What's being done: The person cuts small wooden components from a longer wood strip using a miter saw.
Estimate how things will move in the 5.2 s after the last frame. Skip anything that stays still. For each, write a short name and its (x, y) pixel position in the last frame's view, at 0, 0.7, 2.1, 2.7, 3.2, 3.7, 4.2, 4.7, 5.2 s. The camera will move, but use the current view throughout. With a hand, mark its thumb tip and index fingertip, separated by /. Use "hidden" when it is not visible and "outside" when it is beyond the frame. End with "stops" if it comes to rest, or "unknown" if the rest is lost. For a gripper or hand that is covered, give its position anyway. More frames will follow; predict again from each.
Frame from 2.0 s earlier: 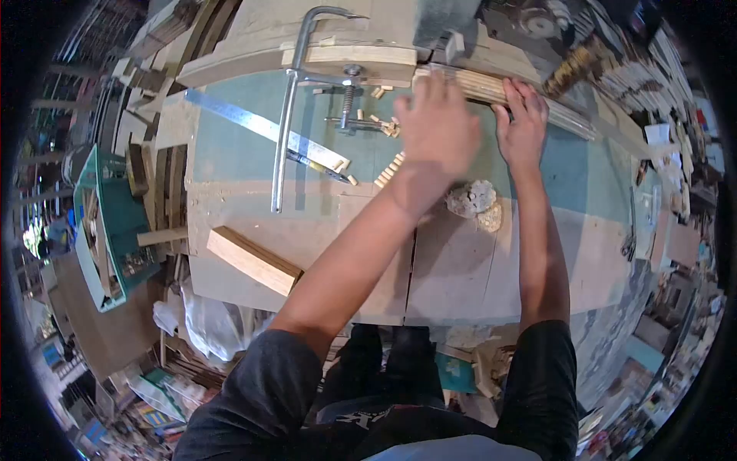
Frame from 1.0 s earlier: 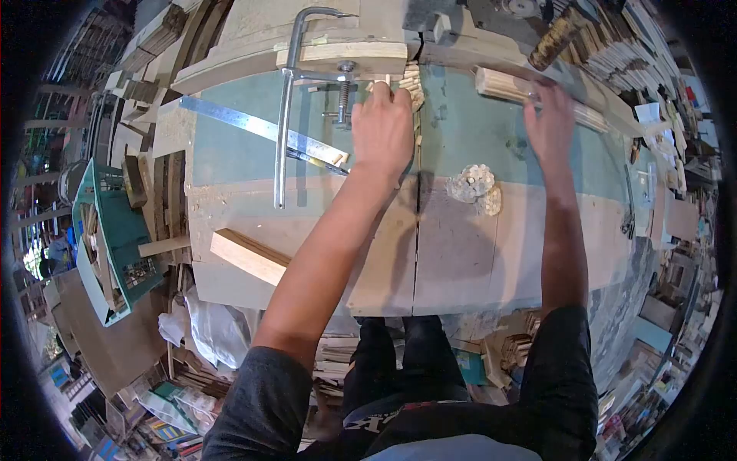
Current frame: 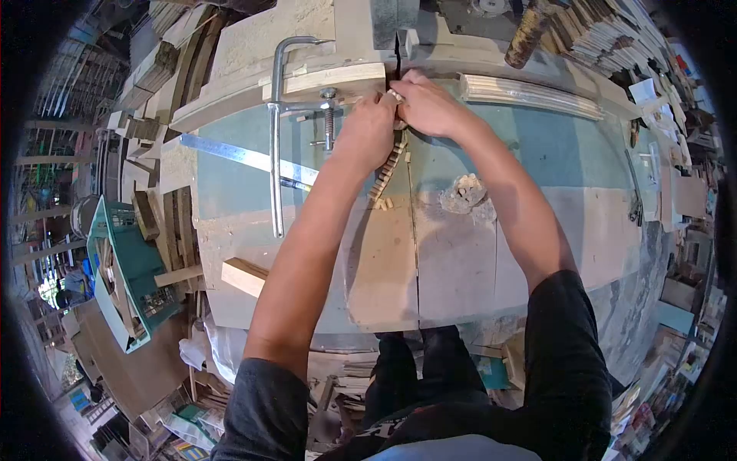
loose bunch of short dowel pegs: (396, 99) (404, 113) (505, 209) (505, 209) (505, 209) (505, 209) (505, 209) (517, 216) (515, 206)
left hand: (387, 119)/(388, 109) (393, 119)/(396, 107) (354, 240)/(342, 231) stops
right hand: (402, 101)/(395, 84) (398, 124)/(395, 103) (479, 151)/(471, 126) (398, 127)/(393, 115) (408, 109)/(406, 109) (417, 155)/(421, 149) (538, 135)/(536, 136) (533, 183)/(529, 173) (528, 105)/(536, 82)

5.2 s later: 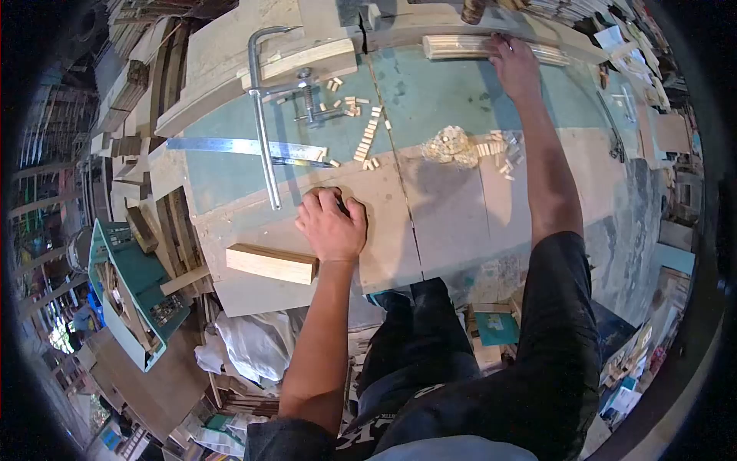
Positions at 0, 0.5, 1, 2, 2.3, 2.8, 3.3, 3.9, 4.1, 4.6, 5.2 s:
bundle of long wooden dowel rods: (493, 47) (450, 45) (420, 44) hidden hidden hidden (421, 46) (456, 36) (456, 36) (447, 45) (489, 48)
saw head with grey guard and handle: outside outside outside outside (432, 11) outside outside outside stops
left hand: (349, 201)/(336, 194) (383, 194)/(381, 184) (502, 9)/outside (530, 65)/(510, 48) (539, 103)/(527, 89) (536, 82)/(519, 64) (477, 40)/(457, 22) (288, 260)/(287, 259) (251, 286)/(244, 284) (222, 265)/(213, 272) (220, 258)/(209, 267)
right hand: (492, 58)/(496, 37) (447, 60)/(442, 35) (430, 58)/(424, 33) (436, 62)/(436, 43) (445, 66)/(444, 47) (449, 64)/(448, 46) (430, 57)/(430, 33) (471, 13)/outside outside (461, 55)/(462, 38) (373, 85)/(362, 42)

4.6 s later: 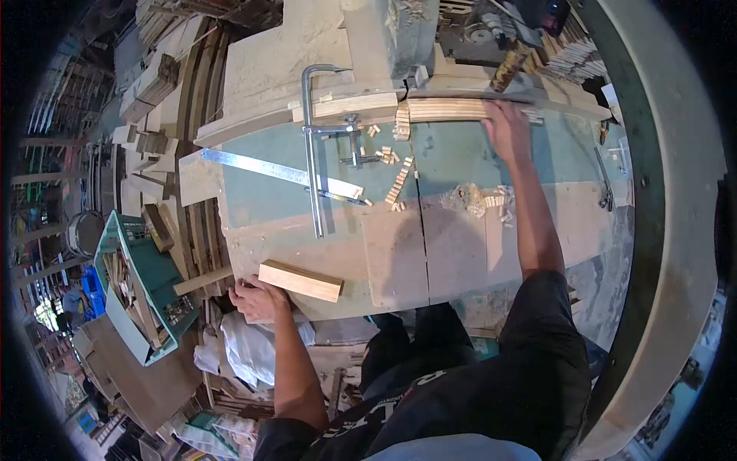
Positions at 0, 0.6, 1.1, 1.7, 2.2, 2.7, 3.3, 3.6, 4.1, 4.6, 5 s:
bundle of long wooden dowel rods: (474, 109) (506, 109) stops
bunch of short dowel pegs: (402, 122) (402, 122) (401, 124) (400, 124) (402, 124) (405, 117) (397, 123) (399, 120) (403, 126) (383, 251) (375, 289)
left hand: (250, 277)/(239, 282) (249, 270)/(234, 276) (251, 270)/(235, 276) (251, 271)/(234, 275) (253, 272)/(235, 276) (252, 275)/(234, 276) (247, 304)/(237, 298) (262, 323)/(256, 314) (344, 264)/(345, 258) (369, 235)/(393, 229) (372, 267)/(395, 265)
right hand: (484, 120)/(487, 104) (411, 141)/(407, 101) (400, 136)/(399, 106) (398, 133)/(400, 109) (401, 131)/(406, 110) (401, 130)/(407, 109) (396, 131)/(402, 113) (403, 123)/(408, 110) (406, 131)/(409, 117) (381, 265)/(382, 242) (376, 308)/(375, 274)

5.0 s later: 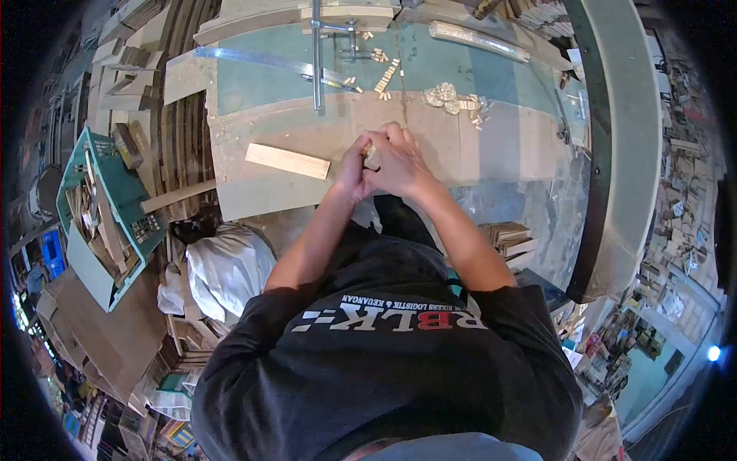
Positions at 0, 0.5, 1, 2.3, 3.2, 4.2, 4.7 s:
bunch of short dowel pegs: (370, 154) (327, 209) (321, 216) (294, 313) (228, 309) (501, 293) (520, 202)
handful of small dowel offcuts: (385, 73) (384, 79) (376, 75) (361, 148) hidden hidden hidden
left hand: (369, 132)/(389, 133) (319, 188)/(327, 191) (313, 195)/(320, 198) (277, 304)/(282, 301) (214, 298)/(222, 296) (507, 267)/(505, 277) (524, 184)/(517, 190)
right hand: (372, 171)/(371, 139) (376, 41)/(364, 31) (374, 74)/(370, 61) (362, 132)/(347, 133) (221, 295)/(221, 281) (493, 303)/(512, 288) (503, 285)/(506, 275)

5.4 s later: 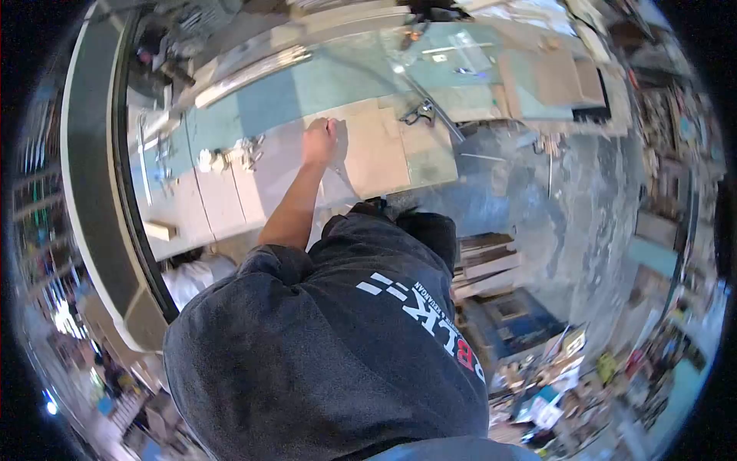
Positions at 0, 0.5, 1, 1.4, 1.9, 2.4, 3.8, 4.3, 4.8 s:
loose bunch of short dowel pegs: (245, 151) (245, 151) (245, 151) (245, 151) (245, 151) (270, 140) (255, 142) stops
bunch of short dowel pegs: (329, 129) (324, 136) (319, 143) (315, 149) stops
round taped bundle of pegs: (208, 158) (208, 158) (208, 158) (217, 156) (229, 154) (253, 152) (334, 162) (348, 153) (366, 162)
round taped bundle of pegs: hidden (218, 164) (218, 164) (229, 162) (244, 160) (263, 157) (251, 166) stops
left hand: (335, 119)/(330, 126) (320, 132)/(315, 135) (307, 136)/(293, 120) (211, 147)/(192, 157) (233, 147)/(218, 145) (258, 148)/(244, 138) (302, 163)/(342, 133) (357, 178)/(341, 127) (372, 185)/(362, 136)
right hand: (452, 272)/(451, 271) (508, 185)/(507, 188) (462, 212)/(463, 214) (455, 209)/(457, 208) (456, 216)/(460, 214) (456, 216)/(458, 214) (340, 177)/(325, 141) (364, 158)/(371, 122) (372, 150)/(375, 134)

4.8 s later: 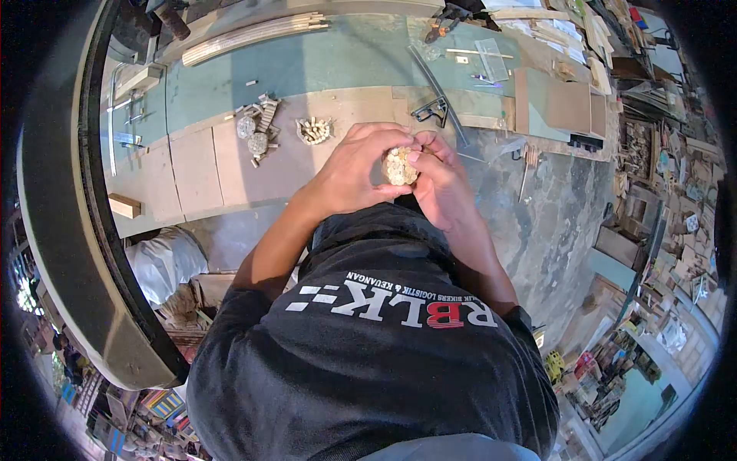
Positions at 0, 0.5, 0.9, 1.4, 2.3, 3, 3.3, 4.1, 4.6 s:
round taped bundle of pegs: (401, 166) (391, 169) (386, 161) (366, 141) (366, 142) (366, 142) hidden hidden hidden
left hand: (404, 192)/(409, 139) (397, 188)/(403, 142) (380, 182)/(378, 140) (291, 146)/(284, 137) (260, 99)/(247, 81) (355, 81)/(354, 79) (529, 413)/(531, 408) (570, 452)/(553, 453) (479, 276)/(473, 260)
right hand: (413, 154)/(416, 137) (397, 156)/(398, 142) (375, 172)/(381, 151) (366, 147)/(375, 125) (451, 215)/(453, 212) (433, 232)/(436, 233) (434, 237)/(431, 241) (405, 285)/(394, 280) (471, 315)/(467, 314)

